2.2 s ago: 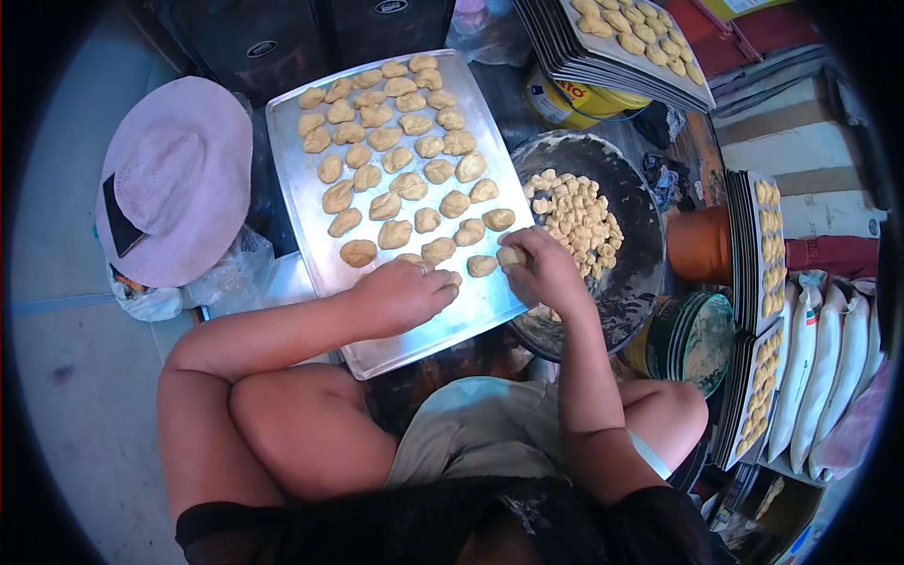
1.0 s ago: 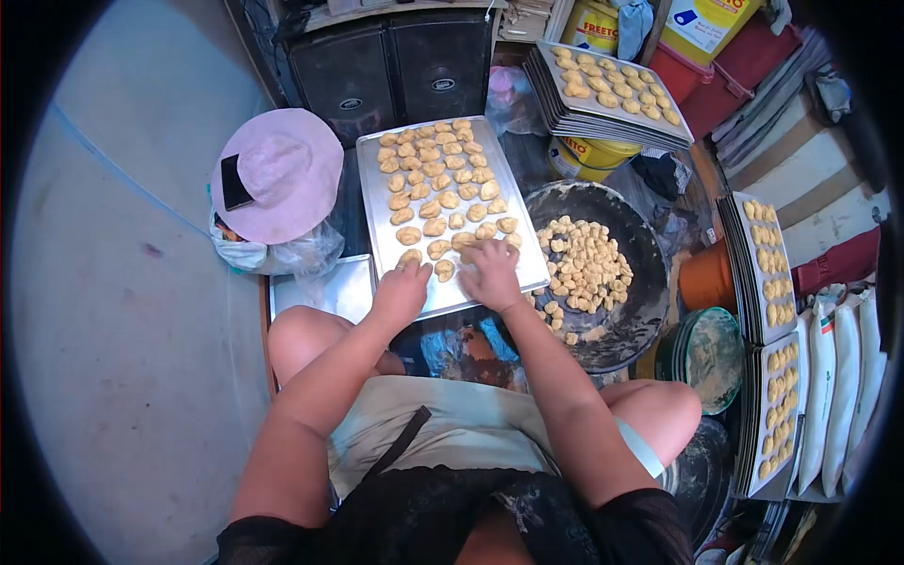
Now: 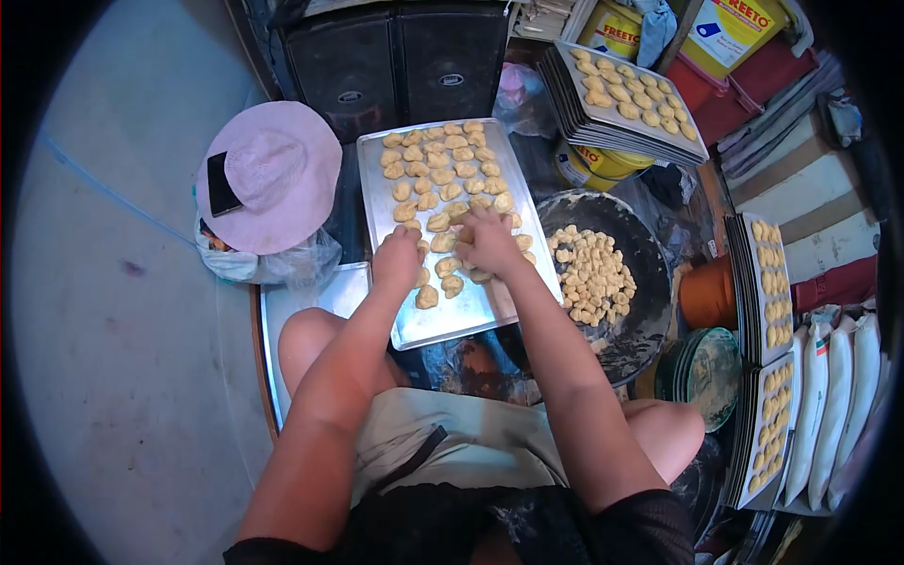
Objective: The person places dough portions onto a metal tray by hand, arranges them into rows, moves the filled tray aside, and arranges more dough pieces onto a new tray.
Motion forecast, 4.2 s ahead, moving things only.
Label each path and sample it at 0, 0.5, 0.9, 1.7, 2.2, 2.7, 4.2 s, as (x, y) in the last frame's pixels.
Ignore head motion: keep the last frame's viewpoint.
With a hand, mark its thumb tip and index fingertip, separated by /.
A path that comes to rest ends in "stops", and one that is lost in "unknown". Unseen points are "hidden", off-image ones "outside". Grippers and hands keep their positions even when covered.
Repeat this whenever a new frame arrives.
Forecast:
left hand: (420, 252)/(416, 241) (421, 242)/(417, 232) (401, 234)/(401, 224) (410, 219)/(406, 200) (396, 194)/(394, 184) (402, 210)/(399, 197) (433, 247)/(440, 233)
right hand: (458, 246)/(457, 227) (442, 246)/(441, 229) (440, 246)/(437, 230) (493, 233)/(498, 219) (515, 238)/(519, 225) (499, 251)/(502, 239) (493, 230)/(495, 214)

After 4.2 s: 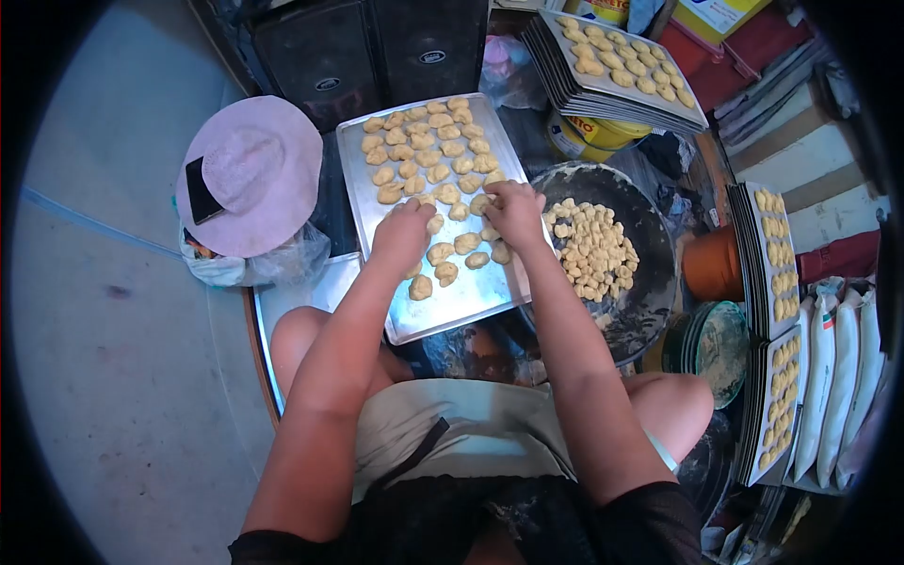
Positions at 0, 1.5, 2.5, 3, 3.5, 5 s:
left hand: (423, 234)/(429, 219) (407, 257)/(406, 251) (432, 251)/(437, 242) (418, 295)/(421, 279) (438, 278)/(440, 264) (407, 255)/(409, 244)
right hand: (485, 212)/(487, 193) (500, 234)/(491, 222) (524, 225)/(524, 209) (484, 276)/(479, 252) (477, 265)/(475, 250) (514, 234)/(525, 209)

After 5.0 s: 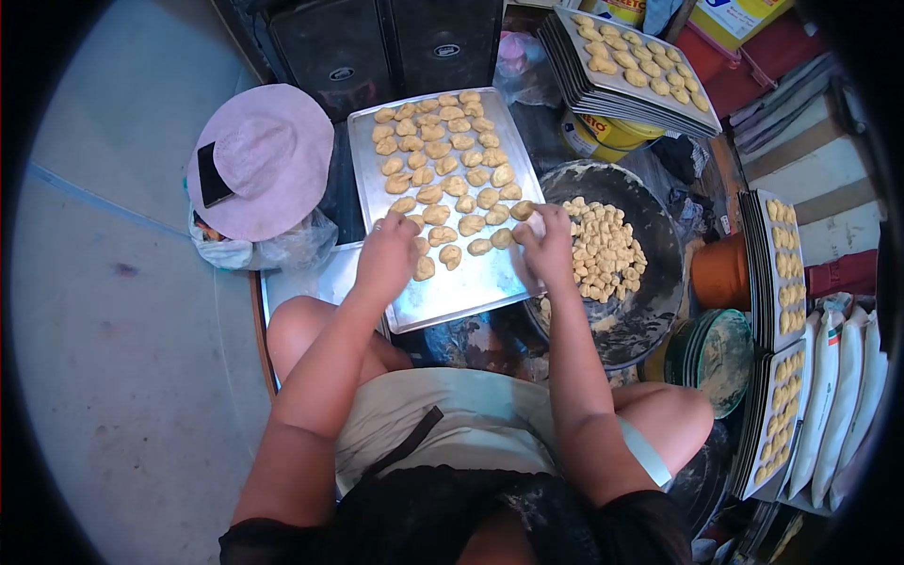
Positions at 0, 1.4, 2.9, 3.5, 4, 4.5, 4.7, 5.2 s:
dough piece: hidden hidden (476, 282) (504, 275) (530, 257) stops
left hand: (410, 244)/(413, 234) (481, 290)/(480, 274) (443, 299)/(448, 287) (472, 283)/(483, 274) (484, 289)/(505, 267) (492, 304)/(513, 266) (476, 283)/(484, 257) (454, 290)/(456, 277)
right hand: (519, 228)/(531, 204) (540, 290)/(537, 272) (471, 302)/(467, 271) (503, 284)/(508, 270) (537, 265)/(537, 251) (564, 260)/(570, 238) (581, 260)/(590, 243) (478, 284)/(476, 271)

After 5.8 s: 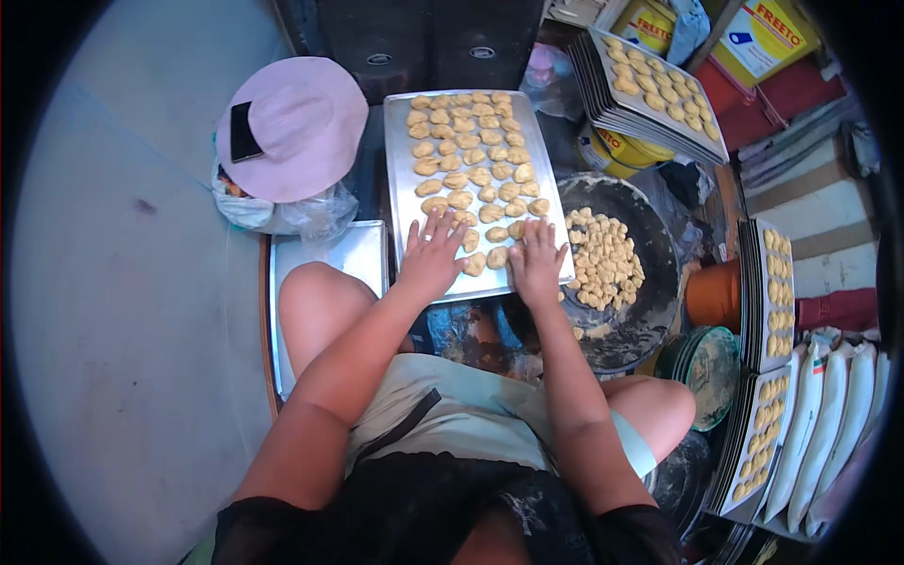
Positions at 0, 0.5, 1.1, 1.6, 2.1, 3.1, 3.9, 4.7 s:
empty metal baking tray: (331, 260) (331, 260) (331, 260) (331, 260) (314, 310) (271, 336) (446, 139) (476, 190)
left hand: (464, 258)/(462, 223) (459, 236)/(447, 205) (484, 226)/(476, 195) (493, 231)/(485, 201) (268, 292)/(262, 291) (246, 370)/(238, 371) (365, 170)/(374, 176) (404, 215)/(389, 195)
right hand: (514, 252)/(531, 221) (545, 230)/(544, 209) (524, 160)/(520, 148) (514, 113)/(518, 102) (473, 224)/(464, 198) (583, 239)/(593, 223) (580, 204)/(583, 194) (565, 261)/(572, 241)

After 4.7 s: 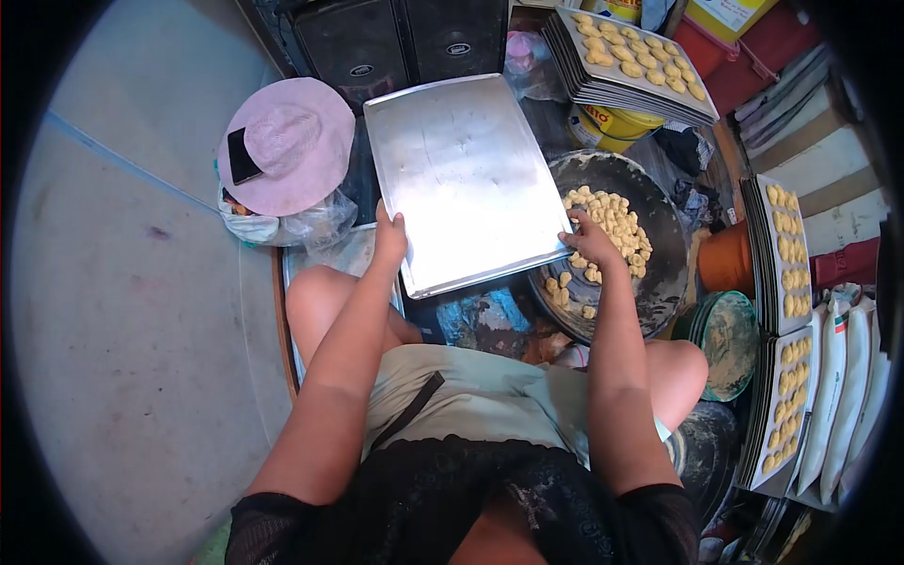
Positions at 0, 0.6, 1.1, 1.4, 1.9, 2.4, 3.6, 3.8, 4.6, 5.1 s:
handful of dough pieces: hidden hidden hidden hidden hidden (575, 259) (572, 280) (597, 265) (455, 170) (466, 183)
left hand: (398, 213)/(383, 196) (397, 221)/(375, 195) (580, 299)/(585, 277) (562, 308)/(556, 296) (555, 304)/(555, 296) (555, 305)/(557, 297) (563, 284)/(570, 265) (594, 285)/(586, 256) (426, 176)/(436, 149) (409, 132)/(413, 117)
right hand: (559, 238)/(565, 218) (445, 186)/(467, 153) (629, 231)/(642, 234) (641, 256)/(646, 267) (630, 219)/(641, 222) (594, 191)/(600, 193) (568, 299)/(577, 268) (597, 277)/(595, 251) (470, 189)/(479, 150) (435, 163)/(425, 150)

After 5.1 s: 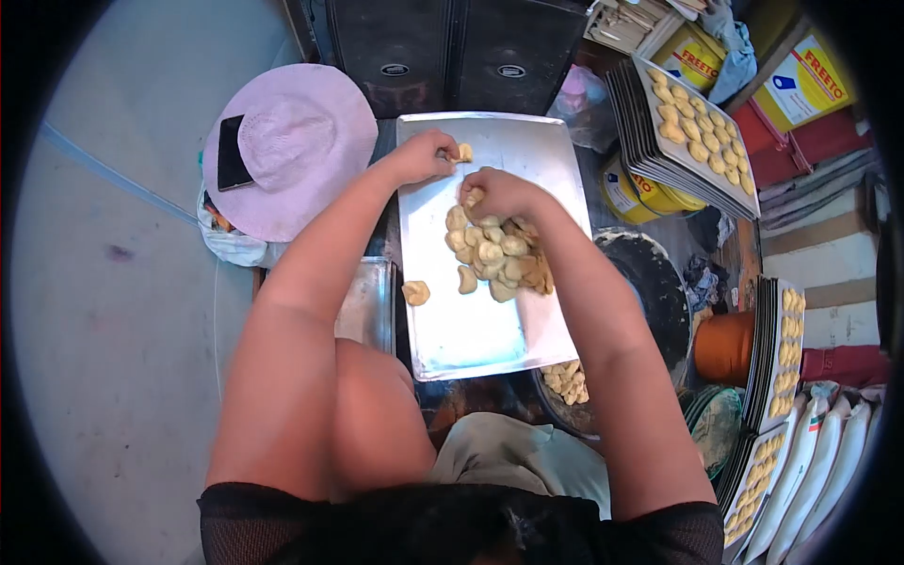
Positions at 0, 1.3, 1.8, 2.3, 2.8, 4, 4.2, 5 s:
dough piece: (463, 151) (496, 130) stops
dough piece: (475, 196) (521, 139) (518, 125) stops
dough piece: hidden hidden (536, 152) (532, 126) stops
dough piece: hidden (477, 167) (476, 126) (468, 125) stops
dough piece: hidden (541, 199) (541, 199) (541, 199) (510, 173) (464, 140) (467, 145) hidden
left hand: (445, 171)/(454, 151) (486, 133)/(491, 121) (485, 133)/(487, 109) (460, 137)/(469, 113) (432, 144)/(434, 115) (457, 156)/(449, 137) (463, 159)/(460, 141) (512, 153)/(518, 145)
right hand: (472, 222)/(461, 198) (512, 147)/(517, 131) (535, 162)/(531, 153) (519, 141)/(520, 117) (504, 186)/(505, 168) (492, 152)/(492, 141) (516, 204)/(510, 193) (531, 223)/(521, 214)

